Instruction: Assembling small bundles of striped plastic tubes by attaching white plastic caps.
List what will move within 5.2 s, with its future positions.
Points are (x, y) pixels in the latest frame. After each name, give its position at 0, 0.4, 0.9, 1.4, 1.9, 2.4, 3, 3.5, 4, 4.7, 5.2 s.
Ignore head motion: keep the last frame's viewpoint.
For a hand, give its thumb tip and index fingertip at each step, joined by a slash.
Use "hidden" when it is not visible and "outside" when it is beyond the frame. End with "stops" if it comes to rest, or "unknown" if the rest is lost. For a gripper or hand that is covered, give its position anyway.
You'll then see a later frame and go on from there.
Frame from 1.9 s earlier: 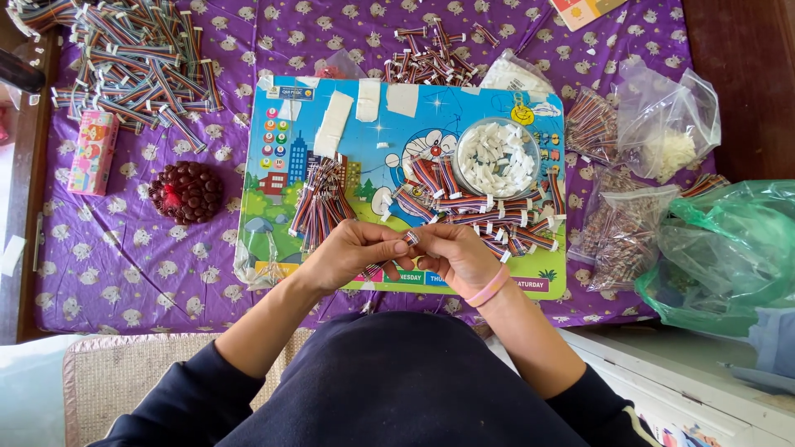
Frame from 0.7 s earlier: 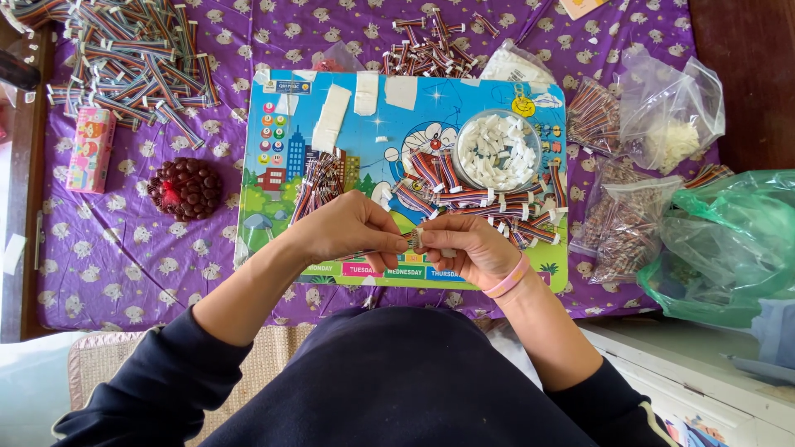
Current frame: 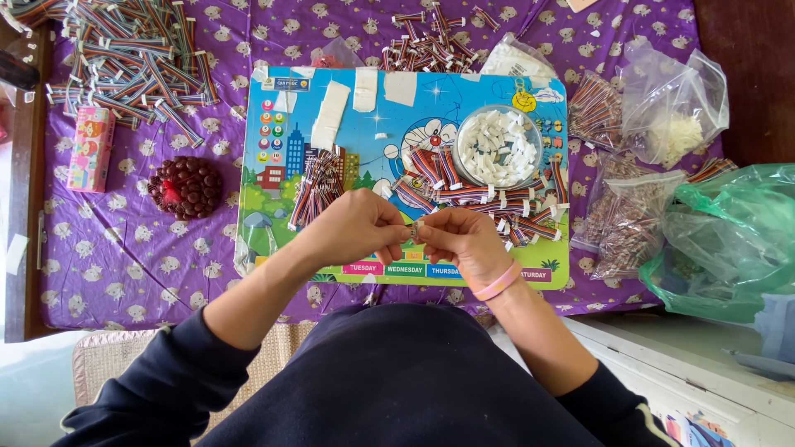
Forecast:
striped wire bundle: (400, 233) (400, 231) (394, 230) (404, 231) (410, 225) (405, 225) (407, 227) (404, 222) (403, 225) (417, 199) (449, 184)
left hand: (404, 234)/(408, 248) (406, 228)/(403, 247) (403, 208)/(397, 236) (411, 220)/(411, 225) (407, 215)/(404, 230) (404, 210)/(404, 225) (406, 222)/(408, 242) (405, 222)/(401, 247) (409, 225)/(409, 242) (385, 188)/(379, 181) (350, 235)/(356, 228)
right hand: (420, 233)/(419, 225) (416, 235)/(417, 229) (414, 228)/(414, 220) (423, 228)/(420, 221) (421, 230)/(419, 220) (423, 226)/(417, 221) (428, 229)/(422, 221) (412, 226)/(410, 220) (412, 231)/(411, 224) (445, 205)/(445, 200) (465, 186)/(462, 190)

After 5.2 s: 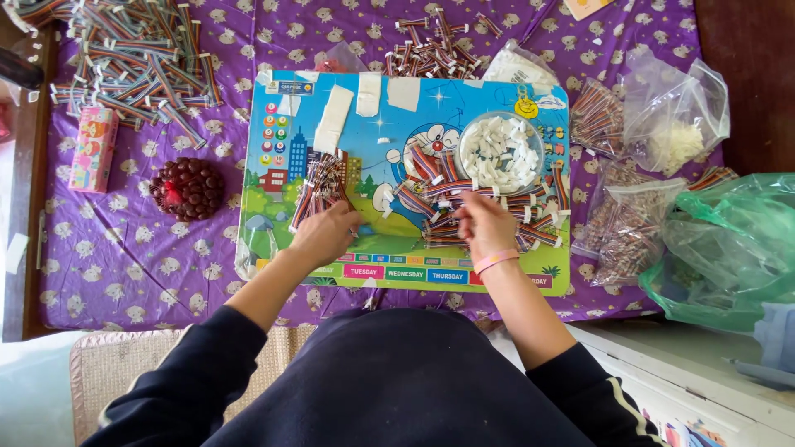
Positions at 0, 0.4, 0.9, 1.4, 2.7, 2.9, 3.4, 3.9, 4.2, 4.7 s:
striped wire bundle: hidden (382, 210) (390, 215) (398, 258) (371, 272) (373, 275) (366, 225) (364, 218) stops
small white plastic cap: hidden hidden hidden hidden (408, 252) (412, 256) (397, 239) (393, 232) (391, 228) (387, 223)
left hand: (349, 238)/(356, 231) (388, 236)/(391, 225) (393, 197)/(402, 200) (419, 241)/(424, 248) (401, 264)/(410, 268) (405, 268)/(413, 271) (382, 228)/(389, 233) (356, 216)/(361, 223) (347, 226)/(353, 233) (357, 238)/(362, 241)
right hand: (465, 191)/(463, 195) (398, 227)/(388, 225) (391, 247)/(395, 253) (412, 208)/(411, 218) (417, 249)/(408, 238) (411, 256)/(399, 241) (438, 230)/(427, 220) (368, 250)/(373, 237) (386, 222)/(390, 219) (382, 216)/(382, 217)

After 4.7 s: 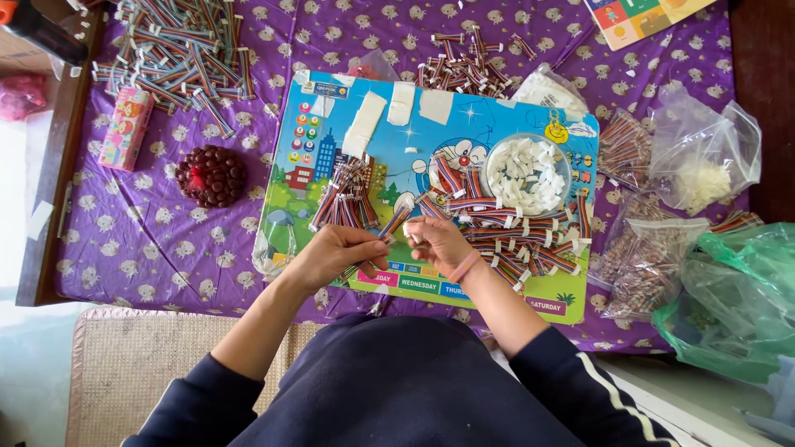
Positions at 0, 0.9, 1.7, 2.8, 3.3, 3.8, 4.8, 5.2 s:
striped wire bundle: (388, 228) (381, 264) (381, 273) (407, 259) (410, 249) (417, 251) (423, 247) (422, 247)
small white plastic cap: (411, 233) (430, 247) (432, 259) (428, 251) (435, 242) stops
left hand: (384, 246)/(388, 249) (420, 261)/(424, 264) (418, 272)/(423, 277) (418, 259)/(421, 271) (417, 233)/(426, 253) (425, 237)/(421, 252) (421, 248)/(420, 269) (423, 245)/(424, 262)
right hand: (407, 227)/(407, 227) (442, 253)/(430, 241) (439, 264)/(431, 251) (425, 255)/(425, 249) (435, 248)/(434, 240) (438, 249)/(435, 240) (432, 247)/(432, 239) (428, 249)/(430, 239)

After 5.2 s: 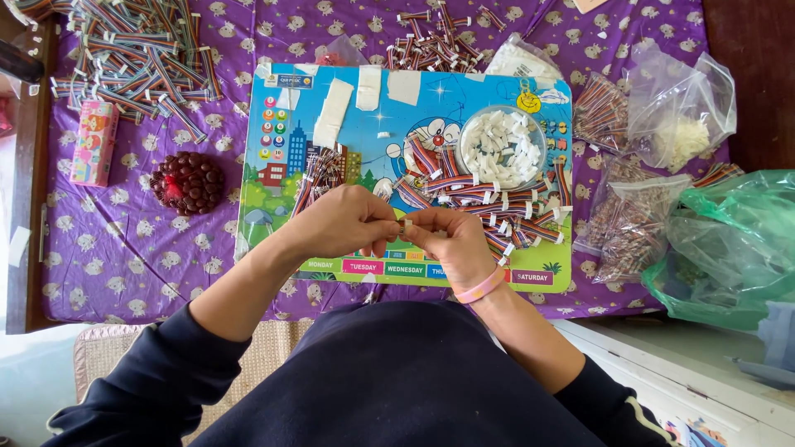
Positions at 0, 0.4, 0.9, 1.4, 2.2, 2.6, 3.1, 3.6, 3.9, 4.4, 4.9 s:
striped wire bundle: (393, 228) (410, 212) (414, 144) stops
striped wire bundle: hidden hidden (366, 206) (383, 204) (387, 231) (373, 246) (370, 257) (349, 250) stops
small white plastic cap: hidden hidden hidden hidden hidden (403, 216) (410, 237) (403, 231) stops
left hand: (394, 227)/(397, 244) (403, 204)/(406, 216) (368, 223)/(358, 229) (394, 201)/(403, 211) (408, 210)/(413, 219) (398, 225)/(404, 233) (403, 244)/(407, 253) (387, 243)/(388, 253) (387, 242)/(389, 249) (389, 245)/(391, 252) (388, 248)/(391, 252)
right hand: (402, 230)/(403, 221) (424, 212)/(421, 208) (435, 208)/(431, 209) (387, 238)/(387, 235) (411, 194)/(407, 196) (419, 218)/(407, 203) (406, 234)/(398, 228) (411, 234)/(401, 223) stops

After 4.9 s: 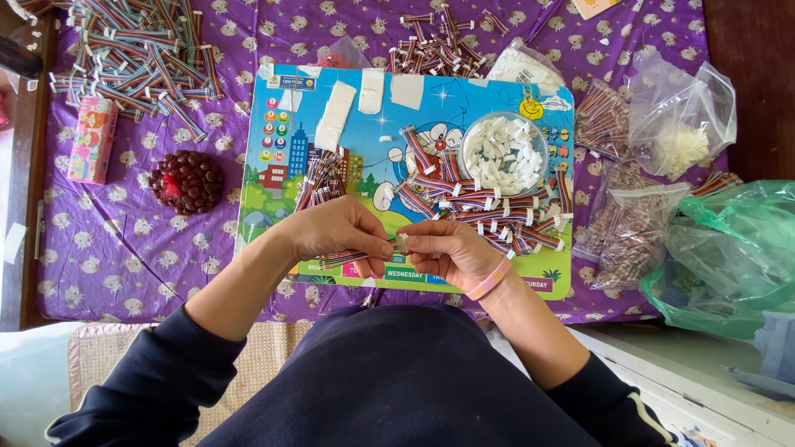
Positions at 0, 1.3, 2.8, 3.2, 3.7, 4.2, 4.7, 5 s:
striped wire bundle: (350, 256) (370, 239) (406, 219) (433, 181) stops
striped wire bundle: hidden hidden hidden hidden (367, 214) (380, 227) (382, 258) (381, 260)
striped wire bundle: hidden hidden hidden hidden (360, 193) (363, 192) (362, 173) (362, 173)
left hand: (391, 255)/(394, 258) (383, 219)/(390, 235) (379, 199)/(382, 211) (364, 215)/(336, 220) (362, 214)/(358, 226) (382, 208)/(387, 214) (401, 242)/(412, 247) (401, 248)/(411, 253)
right hand: (413, 245)/(403, 232) (400, 237)/(401, 225) (437, 210)/(437, 203) (453, 185)/(454, 180) (379, 218)/(372, 228) (377, 239)/(377, 241) (404, 212)/(403, 231) (406, 210)/(406, 230)

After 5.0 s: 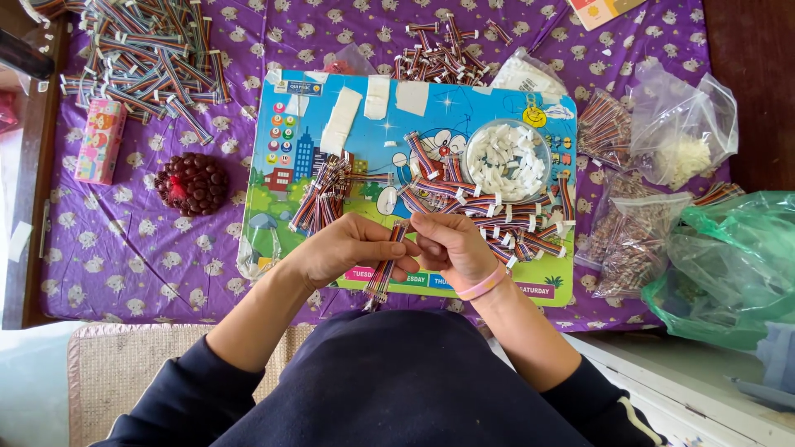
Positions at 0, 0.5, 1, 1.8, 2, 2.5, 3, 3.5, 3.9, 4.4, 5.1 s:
striped wire bundle: (386, 263) (375, 259) (367, 275) (361, 271) (359, 265) (352, 262) (353, 259) (356, 262) (386, 245) (396, 244) (455, 169)
small white plastic cap: hidden hidden (398, 250) (409, 251) (408, 247) (407, 244) (408, 242) (403, 246) (408, 235) (408, 239) hidden
left hand: (407, 251)/(416, 257) (405, 238)/(408, 241) (396, 265)/(401, 262) (397, 269)/(402, 270) (397, 266)/(400, 266) (395, 261)/(398, 264) (398, 258)/(402, 259) (393, 253)/(399, 260) (392, 242)/(402, 256) (395, 243)/(398, 259) (371, 187)/(377, 169)
right hand: (411, 214)/(412, 234) (406, 221)/(400, 225) (403, 258)/(395, 248) (420, 252)/(410, 248) (420, 251)/(409, 243) (418, 248)/(408, 237) (418, 248)/(409, 238) (402, 254)/(403, 245) (407, 241)/(407, 234) (404, 246)/(406, 239) (446, 182)/(446, 182)

